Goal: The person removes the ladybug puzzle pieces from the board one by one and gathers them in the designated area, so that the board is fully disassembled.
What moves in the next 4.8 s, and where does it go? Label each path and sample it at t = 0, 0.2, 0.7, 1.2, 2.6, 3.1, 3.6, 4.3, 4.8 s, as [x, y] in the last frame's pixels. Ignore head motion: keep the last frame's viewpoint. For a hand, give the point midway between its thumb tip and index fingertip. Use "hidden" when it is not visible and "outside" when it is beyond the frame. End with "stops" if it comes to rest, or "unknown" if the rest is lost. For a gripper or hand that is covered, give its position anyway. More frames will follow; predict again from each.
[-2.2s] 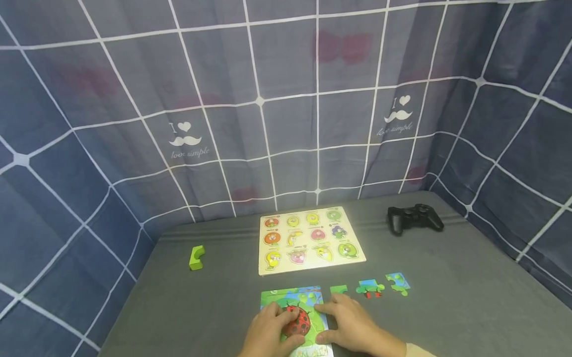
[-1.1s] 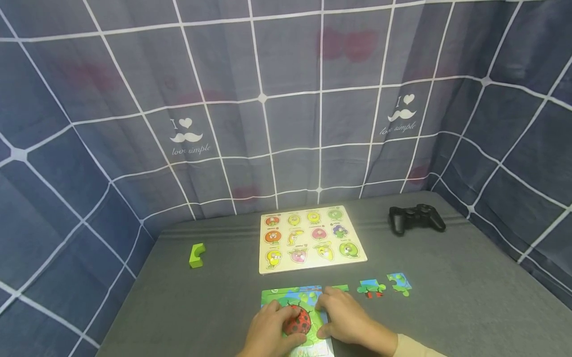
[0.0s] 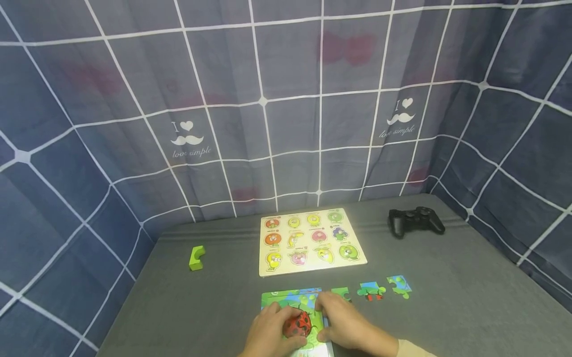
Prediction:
red and light green jigsaw piece (ladybug's rear): [310, 323] [310, 323] [310, 324] [309, 324] [417, 308] [416, 312] stops
right hand: [315, 332] [315, 333] [314, 333] [314, 331] [427, 313] [424, 317] stops

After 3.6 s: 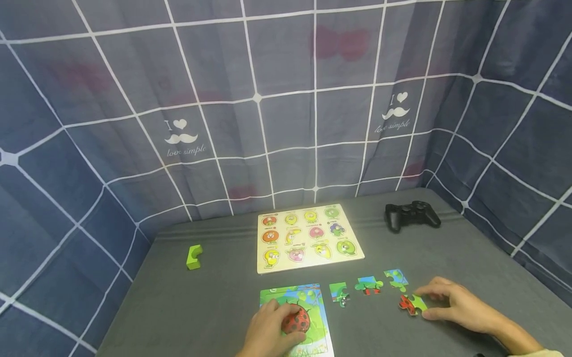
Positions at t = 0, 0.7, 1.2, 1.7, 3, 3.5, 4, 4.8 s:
right hand: [420, 308] [418, 308] [418, 309] [418, 309] [303, 321] [299, 328] stops

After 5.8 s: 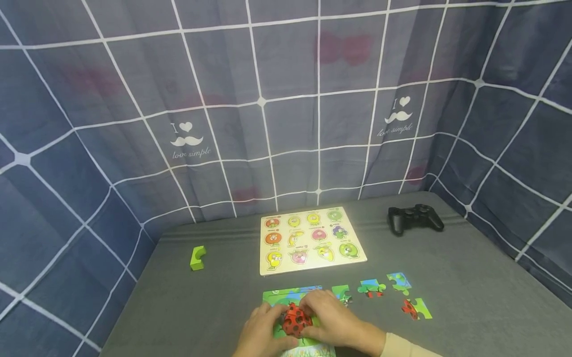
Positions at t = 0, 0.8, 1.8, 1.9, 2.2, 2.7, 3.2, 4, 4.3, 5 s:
red black-spotted jigsaw piece (ladybug's body): [295, 320] [373, 311] [381, 317] [383, 314] [394, 309] [396, 305] [388, 310] stops
right hand: [299, 328] [380, 319] [391, 322] [392, 320] [403, 315] [403, 311] [396, 318] stops

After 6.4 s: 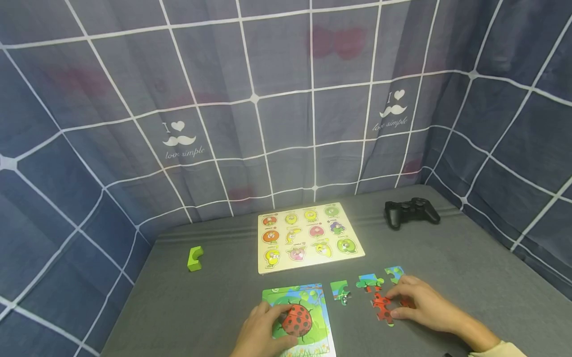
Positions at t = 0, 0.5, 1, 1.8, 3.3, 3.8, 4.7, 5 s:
green jigsaw piece with ladybug's head: [277, 313] [277, 313] [281, 317] [278, 317] [276, 325] [355, 298] [360, 305] [353, 312]
ladybug puzzle board: [297, 322] [297, 322] [297, 322] [297, 322] [297, 322] [293, 325] [280, 318] [280, 320]
left hand: [295, 329] [295, 329] [290, 325] [275, 328] [274, 332] [277, 337] [264, 329] [260, 330]
right hand: [388, 312] [352, 329] [284, 323] [275, 333] [278, 334] [356, 305] [359, 310] [352, 318]

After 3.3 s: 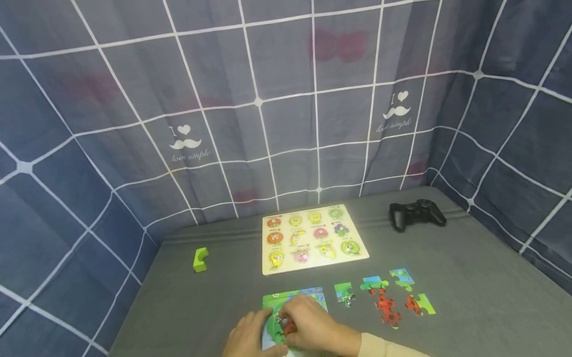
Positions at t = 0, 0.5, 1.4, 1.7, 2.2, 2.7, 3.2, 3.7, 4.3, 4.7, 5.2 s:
green jigsaw piece with ladybug's head: [279, 325] [358, 300] [363, 307] [357, 314] [353, 319] [352, 320] [352, 320] [352, 320] [353, 319] [355, 320] [358, 317]
ladybug puzzle board: [297, 326] [296, 326] [284, 319] stops
left hand: [278, 332] [281, 338] [268, 330] stops
right hand: [281, 335] [359, 307] [363, 312] [355, 320] [353, 326] [354, 326] [354, 325] [354, 326] [356, 327] [355, 324] [300, 331]

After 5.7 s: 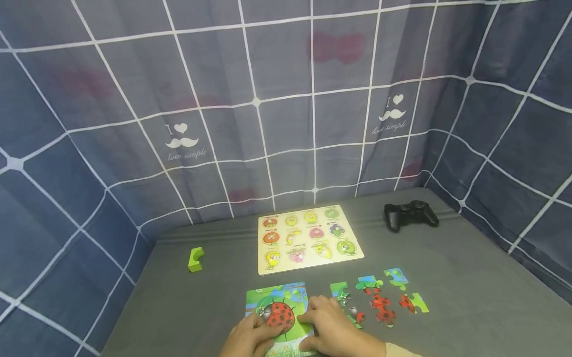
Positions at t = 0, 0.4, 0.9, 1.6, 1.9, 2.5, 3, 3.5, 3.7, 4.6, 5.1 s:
light green and white grass jigsaw piece: [297, 343] [297, 343] [300, 342] [299, 340] [299, 341] [293, 342] [333, 325] [428, 320] [439, 326] [430, 332] [430, 334]
right hand: [296, 340] [303, 341] [304, 345] [304, 344] [303, 343] [297, 351] [337, 337] [431, 327] [448, 335] [438, 338] [436, 340]

